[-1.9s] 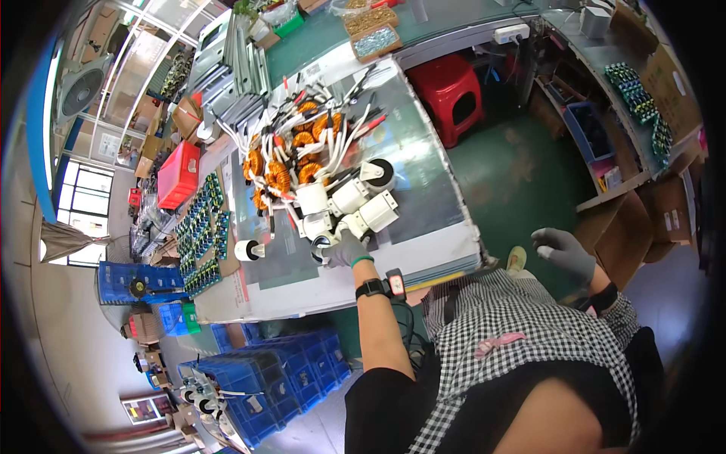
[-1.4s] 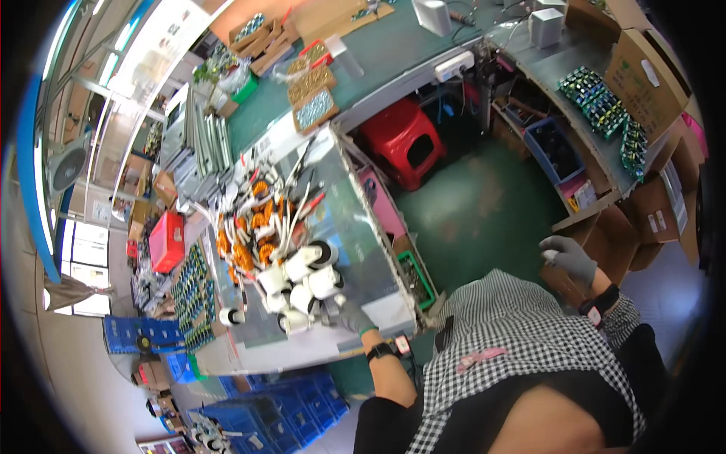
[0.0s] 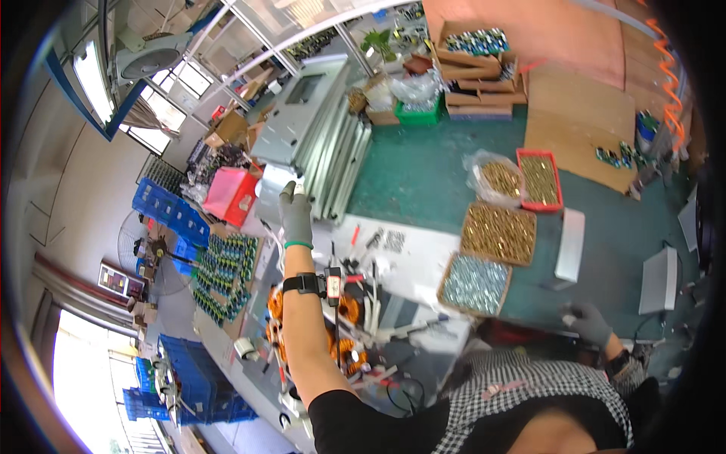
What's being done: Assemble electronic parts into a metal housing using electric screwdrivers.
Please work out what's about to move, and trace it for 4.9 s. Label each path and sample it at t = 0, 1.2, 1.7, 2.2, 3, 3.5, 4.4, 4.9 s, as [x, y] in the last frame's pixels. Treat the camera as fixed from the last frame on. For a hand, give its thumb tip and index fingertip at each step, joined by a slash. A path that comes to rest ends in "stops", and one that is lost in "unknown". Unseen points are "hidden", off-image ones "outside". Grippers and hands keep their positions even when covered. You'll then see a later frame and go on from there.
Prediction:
silver metal housing panel with square cutout: [279, 184] [497, 145] [656, 221] [612, 262] [612, 257] [609, 261] [617, 268] [617, 268]
copper toroidal coil with white leads: [269, 332] [269, 332] [269, 332] [269, 332] [269, 332] [287, 345] [260, 354] [533, 423]
left hand: [299, 187]/[296, 179] [501, 275]/[486, 261] [619, 276]/[599, 229] [609, 309]/[603, 307] [507, 340]/[503, 322] [296, 349]/[288, 344] [239, 386]/[236, 387] outside
right hand: [567, 321]/[565, 311] [622, 232]/[609, 172] unknown

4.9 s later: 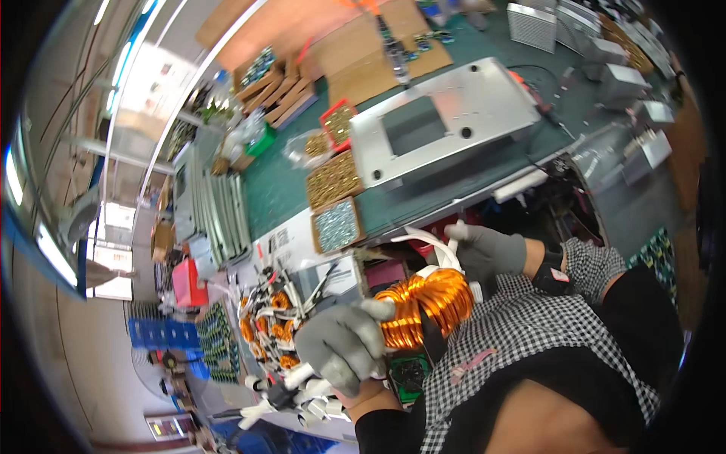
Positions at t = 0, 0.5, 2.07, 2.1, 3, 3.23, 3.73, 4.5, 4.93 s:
silver metal housing panel with square cutout: [437, 121] [437, 121] [441, 142] stops
copper toroidal coil with white leads: [423, 306] [497, 247] [433, 155] stops
hanging power screwdriver with orange hose: [395, 57] [395, 57] [395, 57] [395, 57] [412, 13] [491, 34] [461, 49] [469, 49] [513, 20]
left hand: [316, 398]/[352, 385] [506, 215]/[491, 166] [435, 206]/[430, 199] [432, 208]/[428, 199] [318, 163]/[317, 161] [326, 168]/[325, 168] [346, 198]/[344, 192] [328, 160]/[336, 155] [490, 116]/[493, 108]
right hand: [452, 219]/[430, 251] [503, 257]/[485, 225] [468, 111]/[463, 108] [464, 92]/[461, 88] [438, 14]/[426, 16] [504, 38]/[506, 35] [468, 84]/[467, 74] [473, 105]/[465, 87] [506, 70]/[496, 49]

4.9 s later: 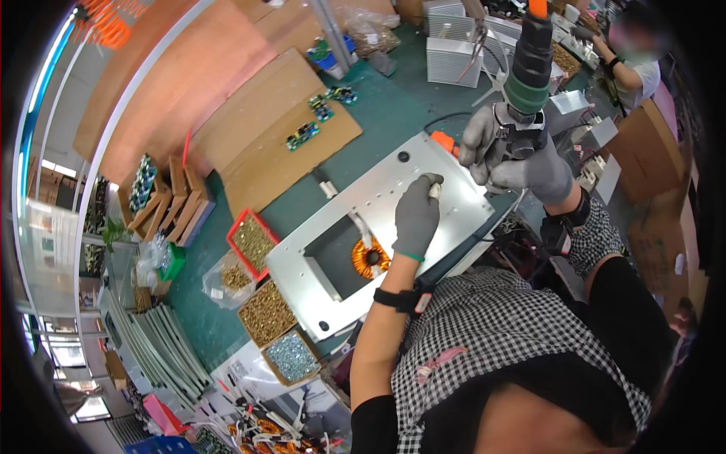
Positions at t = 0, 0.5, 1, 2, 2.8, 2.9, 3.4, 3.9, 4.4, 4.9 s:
copper toroidal coil with white leads: [371, 258] [371, 258] [371, 258] [371, 258] [371, 258] [371, 258] [386, 275] hidden hidden hidden
hanging power screwdriver with orange hose: [526, 102] [529, 71] [491, 80] [488, 95] [446, 122] [444, 122] [435, 131] [435, 136] [439, 137] [431, 160]
brass screw: hidden hidden [432, 191] [422, 191] [418, 186] [417, 188] [409, 205] [411, 206] [415, 201] [412, 222]
left hand: [435, 193]/[434, 179] [438, 186]/[440, 185] [418, 203]/[425, 197] [410, 198]/[413, 188] [397, 293]/[385, 292] [395, 288]/[380, 286] [413, 289]/[411, 285] unknown
right hand: [494, 179]/[471, 136] [498, 132]/[481, 93] [460, 149]/[445, 107] [459, 153]/[431, 117] [420, 169]/[407, 150] [420, 170]/[406, 151] [413, 176]/[399, 154] [414, 184]/[398, 159] [414, 186]/[403, 162] [413, 210]/[397, 187]

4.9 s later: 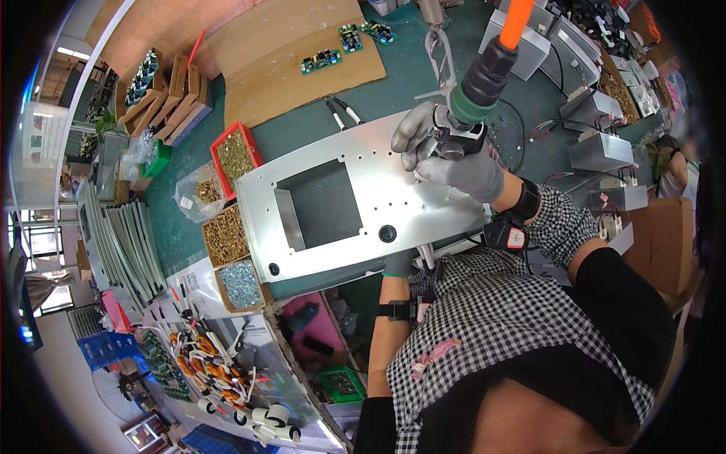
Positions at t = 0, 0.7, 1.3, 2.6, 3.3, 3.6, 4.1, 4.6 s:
hanging power screwdriver with orange hose: [468, 111] [465, 123] [446, 138] [492, 115] [552, 85] [530, 75] [500, 92] [439, 104]
brass screw: [416, 182] hidden hidden hidden hidden hidden hidden [384, 212]
brass screw: hidden hidden hidden hidden [440, 174] [401, 173] [374, 183] hidden
right hand: [422, 167]/[411, 131] [421, 176]/[410, 140] [404, 198]/[396, 157] [419, 185]/[410, 150] [485, 130]/[481, 88] [463, 133]/[452, 75] [419, 168]/[408, 112] [387, 152]/[383, 116]

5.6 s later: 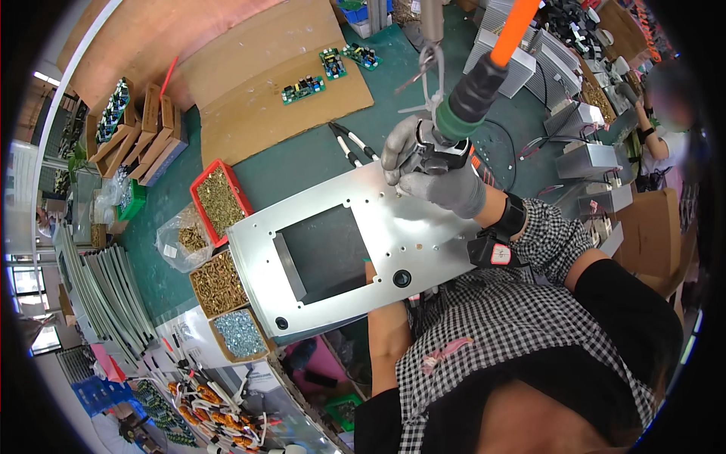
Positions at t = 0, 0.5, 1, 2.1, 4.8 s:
hanging power screwdriver with orange hose: [453, 125] [462, 125] [470, 125] [474, 76] [507, 115]
brass screw: hidden [392, 203] [391, 213] [416, 163] [398, 157]
right hand: [401, 180]/[398, 145] [407, 184]/[404, 157] [436, 150]/[418, 109] [447, 97]/[434, 65] [439, 153]/[440, 115]

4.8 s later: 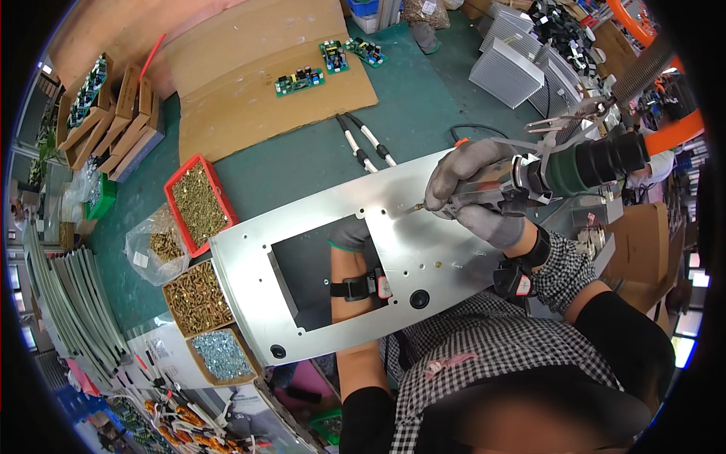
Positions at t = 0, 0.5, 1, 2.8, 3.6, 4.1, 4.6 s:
hanging power screwdriver with orange hose: [539, 177] [540, 179] [531, 174] [522, 230] [519, 233] [515, 224] [521, 228]
brass screw: [410, 210] [407, 209] [400, 221] [424, 213] stops
right hand: [455, 208]/[465, 166] [461, 215]/[462, 166] [454, 205]/[465, 164] [462, 269]/[456, 256] [456, 269]/[457, 261] [457, 267]/[450, 241] [463, 265]/[458, 251]

